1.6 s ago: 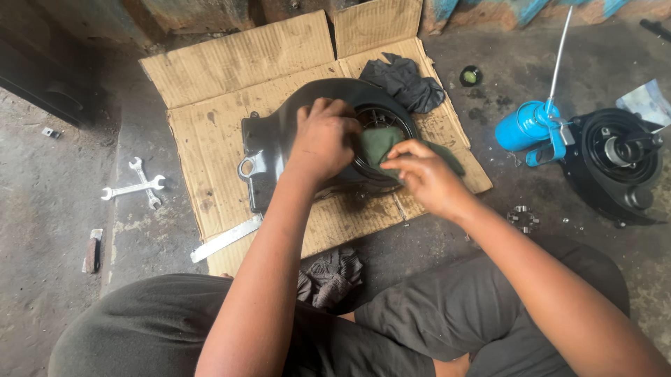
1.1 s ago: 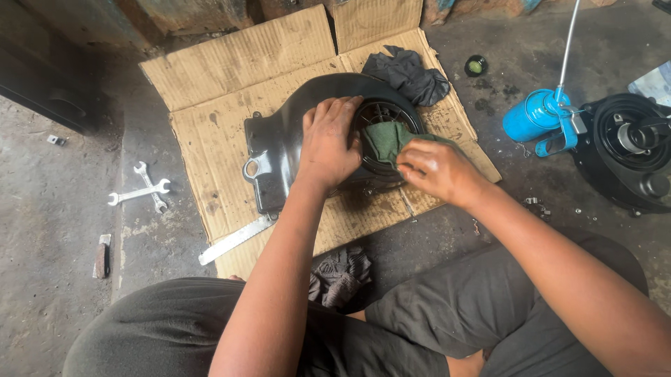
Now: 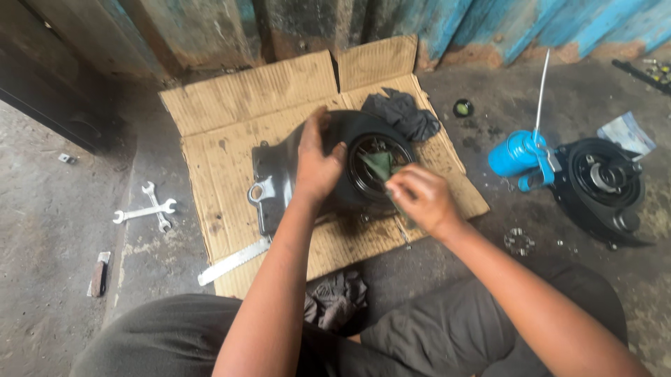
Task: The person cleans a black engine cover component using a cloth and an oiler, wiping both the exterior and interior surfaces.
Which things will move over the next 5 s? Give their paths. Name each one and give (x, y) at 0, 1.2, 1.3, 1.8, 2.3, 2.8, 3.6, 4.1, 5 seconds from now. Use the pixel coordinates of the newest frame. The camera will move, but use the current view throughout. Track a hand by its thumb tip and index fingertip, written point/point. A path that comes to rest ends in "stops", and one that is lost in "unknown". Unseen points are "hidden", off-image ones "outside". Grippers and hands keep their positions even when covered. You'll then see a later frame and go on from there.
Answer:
green cloth: (381, 164) (401, 179) (403, 181) (394, 204) (361, 207) (363, 215) (409, 181) (438, 227) (424, 222)
black engine cover with round grille: (327, 168) (322, 174) (322, 174) (328, 171) (333, 175) (335, 174) (342, 172) stops
left hand: (342, 144)/(324, 106) (356, 166)/(332, 124) (355, 164)/(332, 123) (363, 159)/(339, 120) (347, 147)/(329, 117) (336, 145)/(330, 119) (276, 107)/(304, 100) (438, 228)/(430, 210) (409, 153)/(396, 158)
right hand: (392, 188)/(396, 185) (381, 143)/(374, 135) (394, 146)/(387, 137) (407, 176)/(419, 180) (370, 189)/(376, 187) (368, 186)/(376, 183) (474, 126)/(477, 119) (435, 202)/(443, 201) (465, 177)/(459, 170)

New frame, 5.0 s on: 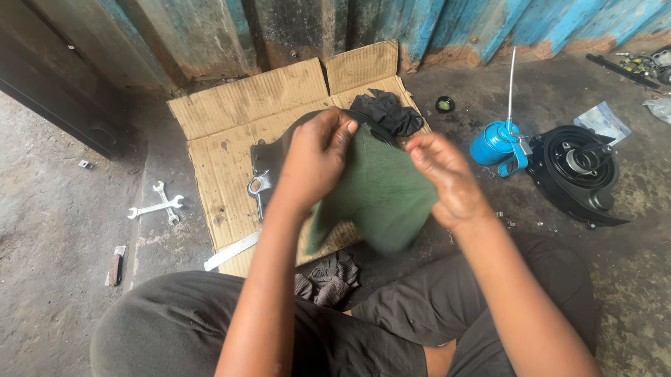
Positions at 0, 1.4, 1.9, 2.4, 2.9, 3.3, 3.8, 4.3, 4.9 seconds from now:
green cloth: (377, 191) (515, 158) (377, 141) (326, 127) (291, 150) (312, 177) (300, 150) (352, 123) (416, 187)
black engine cover with round grille: (318, 162) (318, 162) (323, 168) (313, 173) (323, 164) (330, 174) (330, 165) (322, 170) (326, 166)
left hand: (355, 126)/(348, 133) (278, 133)/(279, 133) (250, 166)/(256, 183) (230, 167)/(243, 177) (224, 182)/(224, 185) (244, 171)/(246, 173) (252, 167)/(261, 184) (248, 173)/(254, 182) (248, 184)/(253, 191)
right hand: (413, 150)/(409, 145) (385, 163)/(386, 154) (330, 131)/(340, 117) (305, 134)/(311, 117) (270, 177)/(263, 149) (308, 226)/(289, 209) (282, 156)/(282, 134) (347, 132)/(348, 114) (403, 218)/(403, 200)

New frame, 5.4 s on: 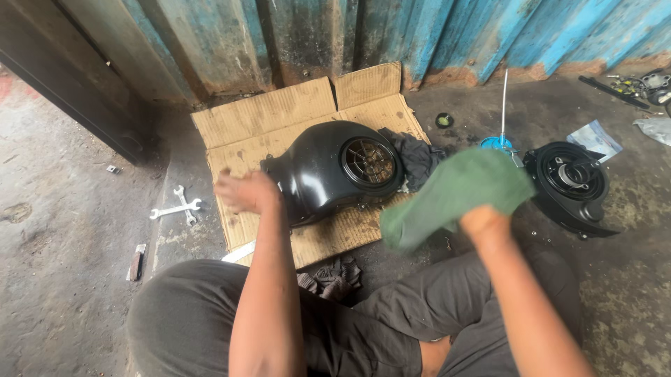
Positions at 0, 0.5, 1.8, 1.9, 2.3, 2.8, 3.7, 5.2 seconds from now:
green cloth: (461, 191) (421, 161) (386, 166) (379, 160) (370, 177) (376, 163) (356, 169) (377, 183)
left hand: (249, 178)/(230, 173) (422, 189)/(412, 155) (373, 134)/(369, 136) (373, 126)/(367, 133) (380, 125)/(360, 136) (343, 93)/(365, 101) (289, 118)/(339, 108) (373, 145)/(371, 147)
right hand: (453, 185)/(453, 168) (416, 177)/(413, 169) (413, 159)/(404, 154) (414, 153)/(407, 153) (375, 165)/(383, 156) (413, 130)/(403, 129) (364, 182)/(358, 157) (368, 162)/(368, 142)

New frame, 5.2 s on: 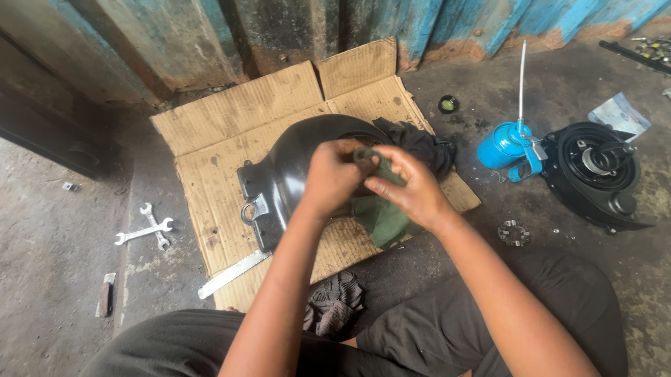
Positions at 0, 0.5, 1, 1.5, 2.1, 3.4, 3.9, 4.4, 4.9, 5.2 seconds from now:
green cloth: (383, 207) (393, 218) (414, 207) (405, 208) (407, 214) (414, 211) (417, 203) (414, 200) (410, 211) (408, 212)
left hand: (375, 159)/(372, 160) (379, 177)/(373, 190) (359, 169)/(330, 129) (354, 177)/(322, 133) (356, 174)/(323, 132) (360, 170)/(328, 131) stops
right hand: (370, 183)/(368, 154) (385, 197)/(378, 175) (397, 149)/(399, 143) (372, 154)/(371, 147) (371, 153)/(376, 147) (378, 154)/(385, 152) (378, 152)/(381, 150) (391, 128)/(395, 128) (387, 155)/(377, 149) (377, 151)/(372, 145)

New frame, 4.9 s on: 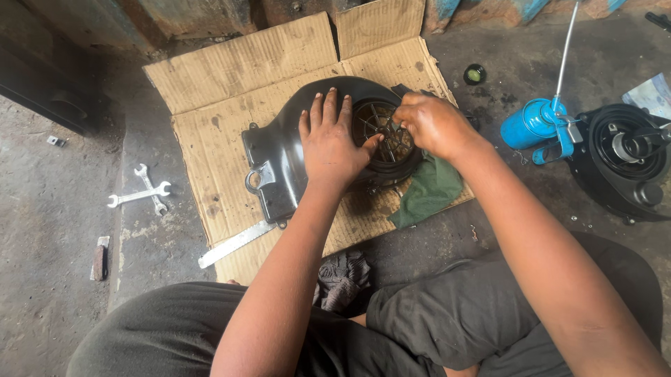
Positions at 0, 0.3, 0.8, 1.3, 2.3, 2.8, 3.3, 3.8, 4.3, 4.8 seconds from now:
right hand: (408, 126)/(397, 119) (398, 121)/(393, 113) (394, 129)/(391, 124) (394, 125)/(395, 120) (401, 126)/(397, 122) (403, 121)/(403, 120) (412, 125)/(409, 122) (415, 129)/(417, 120) (397, 133)/(409, 122) (408, 118)/(409, 116)

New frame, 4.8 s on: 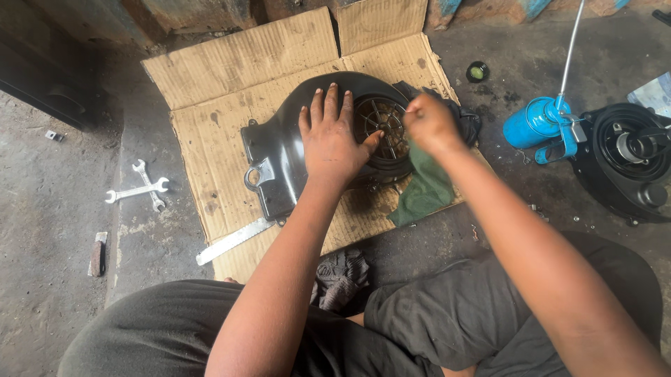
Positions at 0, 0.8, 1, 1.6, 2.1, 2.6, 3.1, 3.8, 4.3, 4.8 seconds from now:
right hand: (408, 117)/(409, 115) (396, 131)/(413, 122) (399, 128)/(413, 109) (402, 122)/(413, 114) (401, 102)/(408, 112) (404, 133)/(399, 127) (400, 125)/(407, 116) (402, 126)/(402, 116) (407, 123)/(406, 114) (416, 132)/(399, 127)

